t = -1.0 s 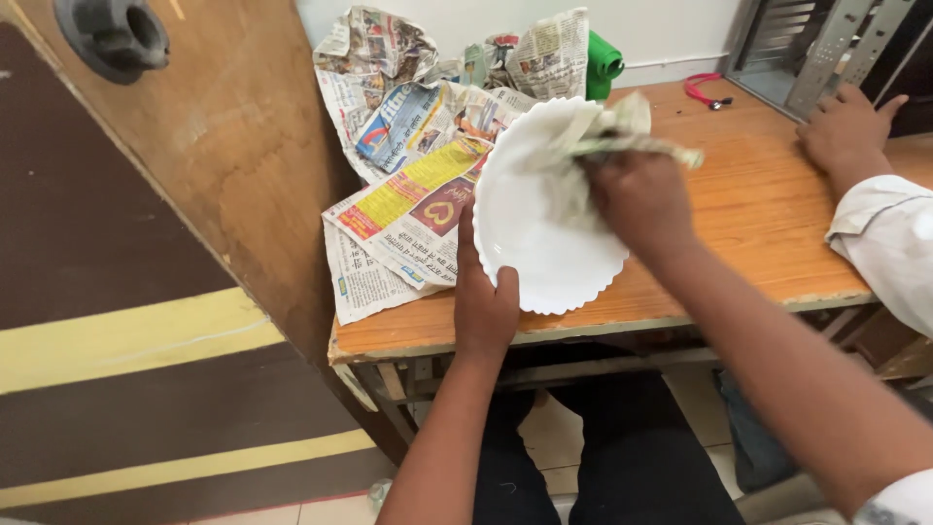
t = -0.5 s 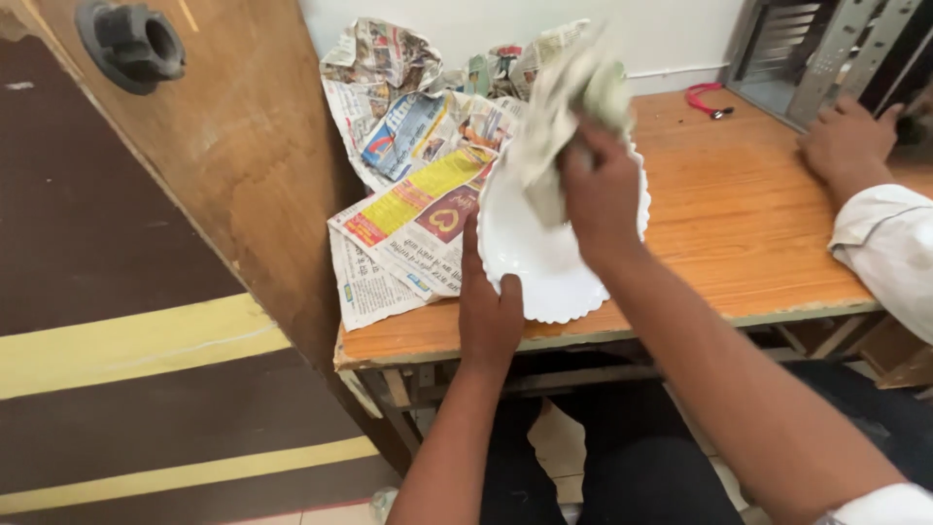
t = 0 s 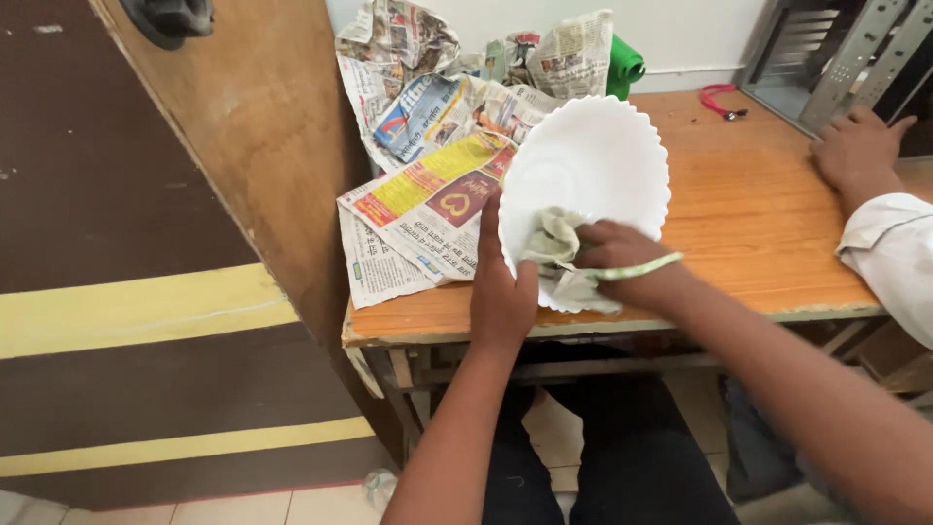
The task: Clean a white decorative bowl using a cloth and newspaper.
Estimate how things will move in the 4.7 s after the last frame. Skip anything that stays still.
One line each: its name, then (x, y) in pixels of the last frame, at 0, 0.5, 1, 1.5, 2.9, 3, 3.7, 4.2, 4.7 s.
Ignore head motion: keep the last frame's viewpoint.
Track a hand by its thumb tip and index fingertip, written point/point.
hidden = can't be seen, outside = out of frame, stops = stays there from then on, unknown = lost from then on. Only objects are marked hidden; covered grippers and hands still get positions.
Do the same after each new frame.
pale green cloth with string: (561, 257) (567, 228) (537, 181) (608, 144) (574, 128) (575, 103) (572, 101) (595, 259) (572, 90)
right hand: (591, 272)/(569, 260) (586, 269)/(581, 240) (530, 219)/(534, 173) (630, 173)/(620, 157) (607, 151)/(605, 122) (602, 134)/(609, 106) (564, 133)/(577, 89) (594, 271)/(604, 240) (565, 139)/(568, 110)

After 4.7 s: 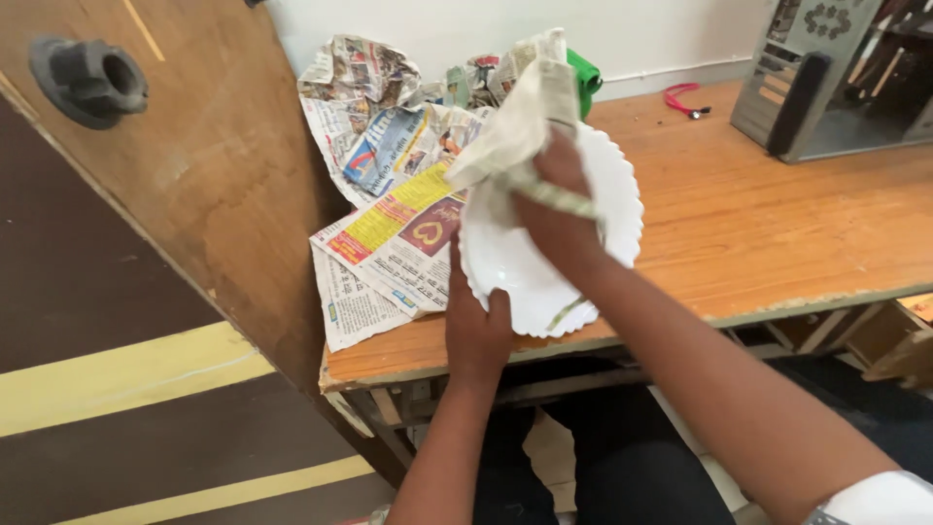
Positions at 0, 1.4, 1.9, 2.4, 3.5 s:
pale green cloth with string: (522, 131) (551, 292) (590, 174) (539, 259) (549, 269)
right hand: (520, 177)/(521, 149) (569, 310)/(553, 299) (594, 217)/(579, 209) (568, 271)/(563, 263) (566, 308)/(552, 281)

